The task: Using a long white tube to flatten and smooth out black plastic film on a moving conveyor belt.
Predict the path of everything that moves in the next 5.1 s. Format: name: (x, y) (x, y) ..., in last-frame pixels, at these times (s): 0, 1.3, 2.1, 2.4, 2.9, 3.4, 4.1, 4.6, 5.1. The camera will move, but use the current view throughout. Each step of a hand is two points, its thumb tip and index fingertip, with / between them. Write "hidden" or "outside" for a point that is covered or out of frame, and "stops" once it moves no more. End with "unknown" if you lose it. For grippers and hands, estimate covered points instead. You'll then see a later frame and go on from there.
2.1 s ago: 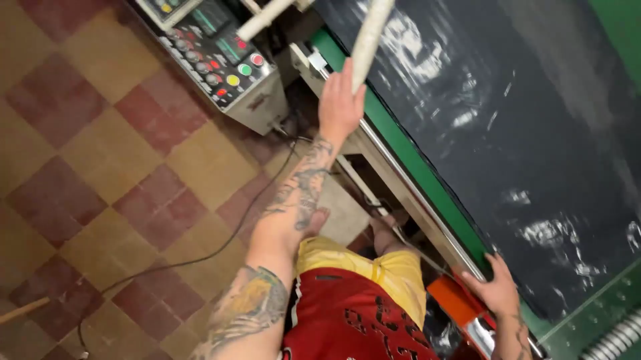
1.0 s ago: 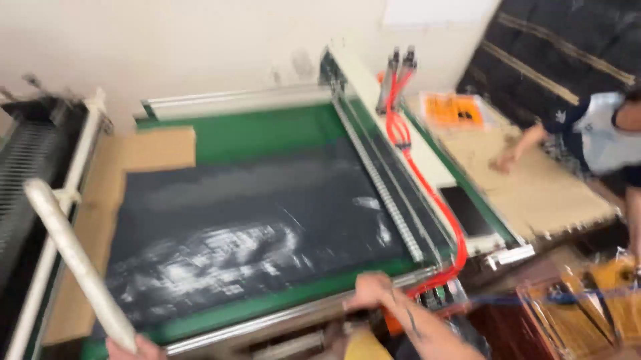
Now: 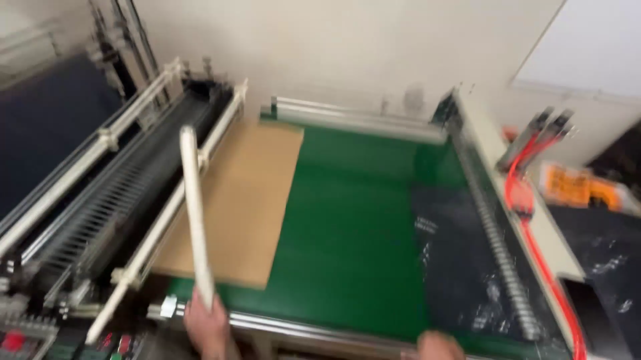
long white tube: (197, 235) (416, 285) (207, 254) (208, 251) (185, 249) (272, 259) (327, 269) (201, 258) (261, 260)
left hand: (215, 297)/(198, 287) (397, 347)/(388, 319) (221, 313)/(201, 302) (219, 312)/(200, 302) (197, 309)/(175, 297) (261, 316)/(250, 302) (301, 327)/(294, 308) (218, 314)/(195, 306) (265, 319)/(248, 305)
right hand: (400, 354)/(424, 355) (412, 348)/(417, 351) (404, 344)/(412, 328) (397, 318)/(406, 306) (392, 315)/(398, 299) (340, 339)/(342, 331) (392, 320)/(400, 312) (387, 330)/(394, 320) (376, 340)/(379, 341)

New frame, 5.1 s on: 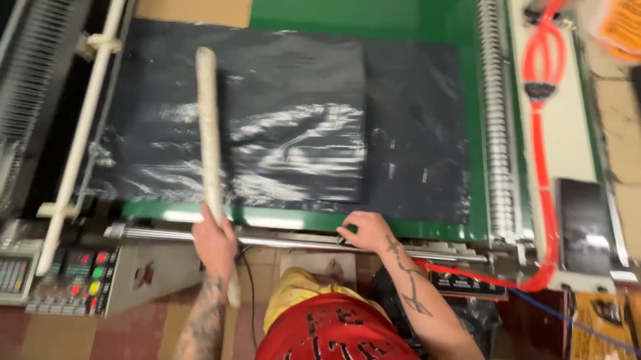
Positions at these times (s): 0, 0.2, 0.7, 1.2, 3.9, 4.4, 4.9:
long white tube: (210, 160) (317, 160) (224, 137) (114, 164) (434, 263) (331, 199) (164, 241)
left hand: (226, 218)/(205, 207) (300, 227)/(290, 209) (224, 218)/(207, 202) (158, 212)/(130, 208) outside (180, 311)/(181, 301) (182, 252)/(180, 259)
right hand: (340, 229)/(344, 228) (344, 220)/(352, 226) (351, 216)/(361, 205) (351, 220)/(361, 207) (418, 286)/(431, 283) (330, 288)/(348, 265) (262, 292)/(255, 267)

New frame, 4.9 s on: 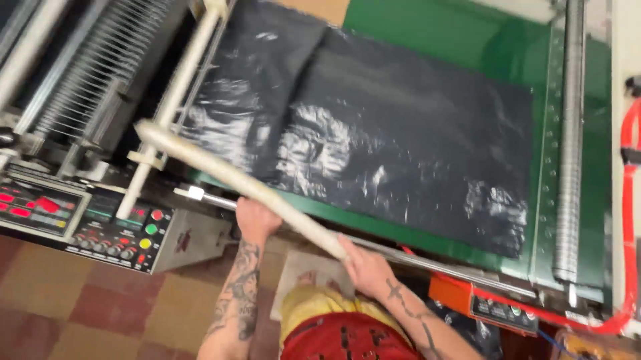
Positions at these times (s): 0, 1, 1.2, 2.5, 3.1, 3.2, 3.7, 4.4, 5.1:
long white tube: (258, 194) (484, 252) (469, 230) (500, 249) (336, 176) (298, 178) (347, 170) (475, 240) (286, 175)
left hand: (275, 208)/(273, 214) (284, 204)/(270, 216) (285, 201)/(271, 210) (279, 177)/(269, 160) (276, 171)/(270, 166) (257, 171)/(255, 160) (259, 171)/(248, 156) (267, 169)/(264, 161) (253, 171)/(250, 159)
right hand: (346, 261)/(341, 237) (468, 276)/(489, 268) (452, 274)/(472, 261) (475, 271)/(492, 254) (355, 258)/(352, 238) (343, 256)/(330, 236) (353, 240)/(356, 216) (446, 269)/(466, 254) (327, 255)/(322, 232)

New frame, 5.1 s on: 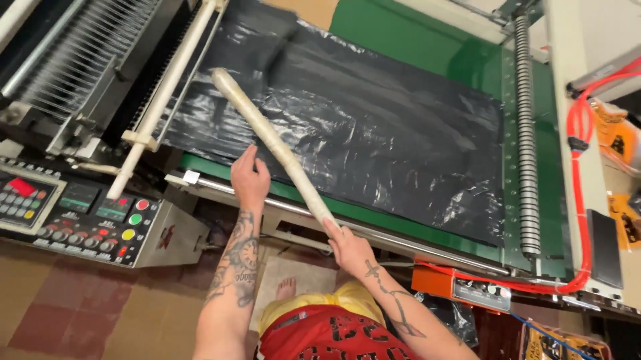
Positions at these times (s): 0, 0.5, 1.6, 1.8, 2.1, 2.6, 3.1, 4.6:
long white tube: (290, 165) (434, 215) (362, 156) (289, 151) (369, 190) (476, 226) (466, 183) (389, 172)
left hand: (258, 160)/(257, 148) (262, 160)/(261, 149) (259, 161)/(258, 152) (258, 162)/(258, 153) (255, 163)/(256, 154) (266, 163)/(260, 152) (324, 121)/(304, 101) (290, 181)/(269, 200)
right hand: (329, 242)/(325, 219) (419, 262)/(433, 241) (367, 234)/(375, 212) (320, 233)/(319, 207) (362, 216)/(372, 196) (459, 252)/(475, 239) (456, 209)/(471, 199) (404, 241)/(417, 244)

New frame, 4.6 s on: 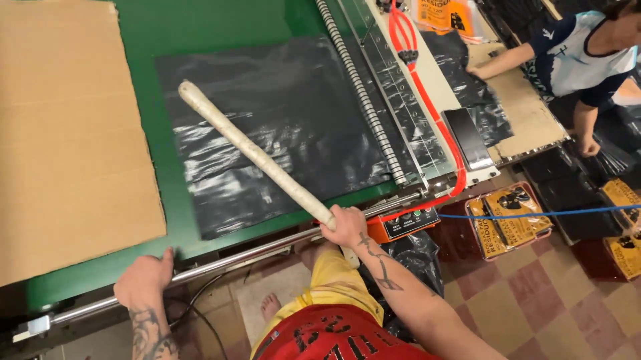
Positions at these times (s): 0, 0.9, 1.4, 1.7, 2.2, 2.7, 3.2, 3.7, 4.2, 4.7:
long white tube: (272, 170) (243, 171) (203, 207) (338, 176) (364, 168) (359, 194) (267, 177) (187, 226) (314, 204) (350, 183)
left hand: (169, 248)/(162, 279) (143, 247)/(148, 258) (147, 253)/(148, 263) (149, 250)/(148, 260) (164, 248)/(145, 250) (155, 242)/(149, 253) (163, 241)/(152, 253) (160, 246)/(153, 255) stops
right hand: (321, 224)/(335, 219) (304, 233)/(299, 204) (254, 249)/(243, 221) (343, 203)/(348, 180) (368, 199)/(374, 186) (348, 243)/(369, 220) (302, 260)/(304, 228) (269, 267)/(249, 252) (317, 236)/(322, 205) (345, 223)/(357, 196)

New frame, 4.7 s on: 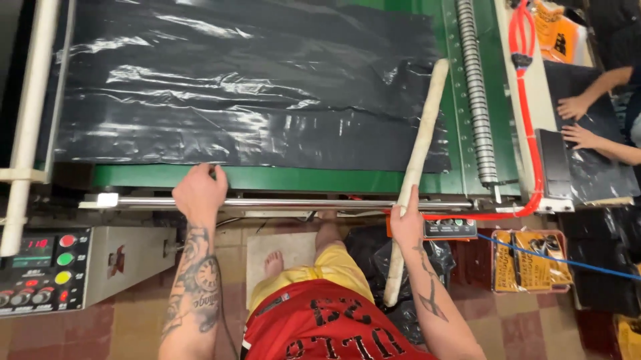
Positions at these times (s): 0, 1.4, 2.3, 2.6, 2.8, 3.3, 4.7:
long white tube: (414, 170) (432, 181) (226, 163) (256, 153) (333, 154) (421, 171) (406, 156)
left hand: (220, 170)/(214, 174) (217, 174)/(214, 182) (208, 178)/(211, 185) stops
right hand: (395, 207)/(415, 185) (416, 203)/(433, 185) (292, 225)/(278, 205) (300, 219)/(294, 193) (338, 209)/(346, 181) (407, 204)/(422, 183) (396, 186)/(409, 166)

